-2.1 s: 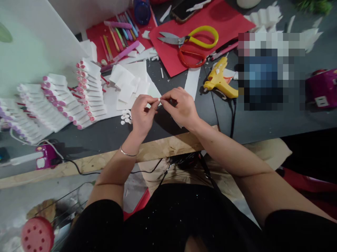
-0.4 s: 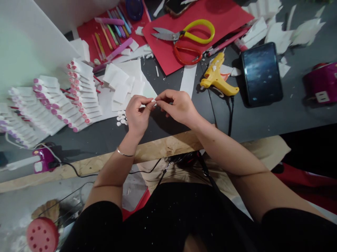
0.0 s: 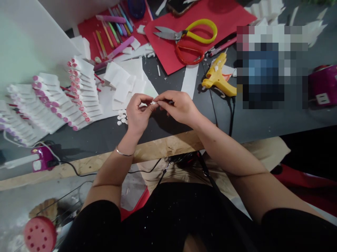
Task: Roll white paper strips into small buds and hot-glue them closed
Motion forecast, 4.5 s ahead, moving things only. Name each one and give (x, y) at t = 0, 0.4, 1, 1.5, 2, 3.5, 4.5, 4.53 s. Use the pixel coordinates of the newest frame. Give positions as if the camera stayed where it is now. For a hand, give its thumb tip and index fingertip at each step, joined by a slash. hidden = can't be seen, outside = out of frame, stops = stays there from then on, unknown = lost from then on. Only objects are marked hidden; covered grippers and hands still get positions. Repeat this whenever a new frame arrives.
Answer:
white paper strip rolled into a bud: (154, 103) (155, 103) (157, 109) (155, 102) (154, 101) (162, 103) stops
black smartphone with lit screen: (263, 76) (263, 76) (263, 76) (263, 76) (263, 76) (263, 76) (262, 67) (262, 67)
left hand: (159, 103)/(151, 103) (160, 105)/(153, 106) (165, 115)/(154, 113) (157, 105)/(154, 105) (154, 101)/(150, 104) (154, 103)/(155, 101) stops
right hand: (157, 103)/(153, 106) (158, 104)/(156, 106) (157, 110)/(160, 112) (153, 102)/(157, 104) (153, 102)/(156, 105) (238, 72)/(272, 46) (243, 90)/(275, 70) (243, 90)/(275, 70)

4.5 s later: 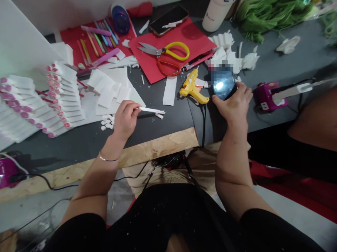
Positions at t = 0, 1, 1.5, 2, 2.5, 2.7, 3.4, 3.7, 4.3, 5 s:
white paper strip rolled into a bud: (147, 110) (147, 109) (142, 111) (143, 107) (140, 107) (142, 106) (145, 108) (148, 119) (166, 114) (161, 117)
black smartphone with lit screen: (223, 83) (225, 90) stops
left hand: (140, 110)/(141, 109) (138, 109)/(139, 108) (141, 112)/(142, 110) (143, 111)/(143, 105) (141, 109)/(140, 109) (141, 108)/(141, 109) (147, 109)/(146, 107) (148, 123)/(149, 114) (169, 116)/(165, 111) (158, 121)/(156, 122)
right hand: (213, 100)/(233, 85) (180, 94)/(179, 82) (141, 112)/(148, 116) (143, 108)/(145, 114) (140, 109)/(143, 113) (142, 109)/(146, 114) (149, 110)/(146, 112) (151, 121)/(151, 125) (170, 116)/(169, 120) (162, 112)/(171, 122)

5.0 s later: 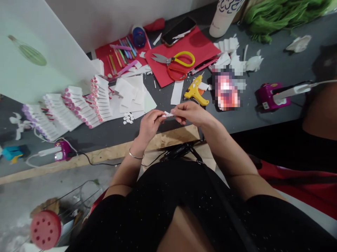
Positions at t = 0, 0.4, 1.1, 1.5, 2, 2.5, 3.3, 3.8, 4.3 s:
white paper strip rolled into a bud: (168, 114) (165, 105) (154, 105) (163, 117) (169, 123) (167, 126) (158, 108) (153, 104) (154, 96)
left hand: (166, 117)/(165, 118) (161, 109)/(160, 113) (147, 110)/(149, 109) (160, 119)/(161, 117) (168, 123)/(170, 124) (169, 127)/(169, 125) (154, 111)/(155, 115) (150, 109)/(152, 112) (151, 103)/(153, 105)
right hand: (168, 111)/(176, 118) (161, 106)/(161, 103) (166, 75)/(167, 77) (161, 118)/(162, 122) (167, 123)/(168, 127) (168, 126)/(167, 129) (181, 72)/(179, 69) (178, 75)/(176, 55) unknown

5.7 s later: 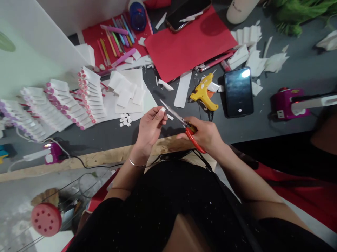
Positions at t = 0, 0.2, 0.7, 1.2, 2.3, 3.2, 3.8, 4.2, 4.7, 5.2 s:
white paper strip rolled into a bud: (163, 110) (156, 109) (163, 115) (170, 115) (176, 118) (174, 115) (178, 117) stops
scissors with yellow and red handles: (185, 126) (176, 102) (172, 95) stops
yellow hot glue gun: (203, 94) (203, 94) (204, 89) (244, 84) (204, 141) (204, 142) (203, 143) (203, 145) (203, 145) (207, 145)
left hand: (166, 109)/(164, 112) (158, 108)/(157, 110) (165, 114)/(165, 115) (171, 116)/(171, 115) (180, 119)/(178, 116) (177, 116)/(175, 114) (181, 119)/(180, 116) stops
right hand: (176, 131)/(183, 122) (173, 107)/(176, 95) (203, 104)/(206, 86) (223, 100)/(226, 91) (193, 150)/(197, 142) (193, 147)/(203, 144) (193, 143)/(205, 145) (193, 144)/(207, 147) (193, 145)/(208, 148) (196, 147)/(210, 149)

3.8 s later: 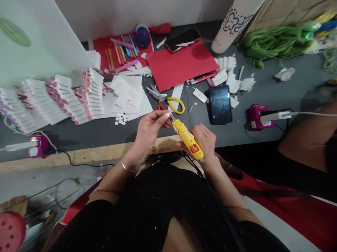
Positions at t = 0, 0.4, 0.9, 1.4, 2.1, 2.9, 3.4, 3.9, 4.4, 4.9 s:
white paper strip rolled into a bud: (168, 115) (168, 114) (168, 115) (168, 114) (172, 113) (173, 112) (174, 108) (177, 108) (172, 107) (165, 114)
yellow hot glue gun: (187, 139) (188, 140) (188, 140) (192, 141) (195, 139) (201, 132) (208, 121) (208, 126) (209, 115) (212, 102)
left hand: (170, 116)/(170, 115) (170, 115)/(170, 115) (170, 115)/(169, 115) (170, 115)/(169, 114) (173, 113)/(172, 113) (174, 111)/(173, 113) (175, 108)/(174, 110) (178, 108)/(176, 108) (173, 108)/(171, 108) (164, 116)/(163, 115)
right hand: (179, 138)/(190, 142) (179, 139)/(191, 144) (179, 140)/(192, 144) (181, 141)/(194, 145) (183, 140)/(197, 144) (187, 135)/(202, 139) (221, 116)/(197, 130) (198, 130)/(198, 140) (193, 121)/(195, 120) (205, 101)/(197, 102)

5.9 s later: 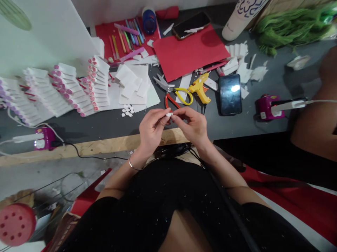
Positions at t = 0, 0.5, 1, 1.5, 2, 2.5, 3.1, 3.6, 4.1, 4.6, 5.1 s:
white paper strip rolled into a bud: (169, 115) (171, 114) (171, 114) (171, 118) (171, 118) (169, 117) (163, 122) (162, 121) (162, 118) (150, 116) (118, 112)
left hand: (170, 118)/(172, 112) (172, 115)/(173, 113) (174, 115)/(171, 116) (175, 119)/(174, 117) (173, 120)/(175, 118) (169, 120)/(170, 116) (165, 125)/(165, 120) (163, 124)/(161, 122) (162, 120)/(160, 118) (149, 116)/(154, 115) (119, 114)/(118, 113)
right hand: (171, 117)/(170, 118) (176, 118)/(172, 121) (179, 119)/(172, 118) (176, 118)/(171, 119) (172, 117)/(172, 121) (171, 115)/(169, 120) (163, 122)/(165, 126) (164, 124)/(163, 122) (162, 120)/(163, 119) (173, 119)/(171, 118) (179, 122)/(177, 121)

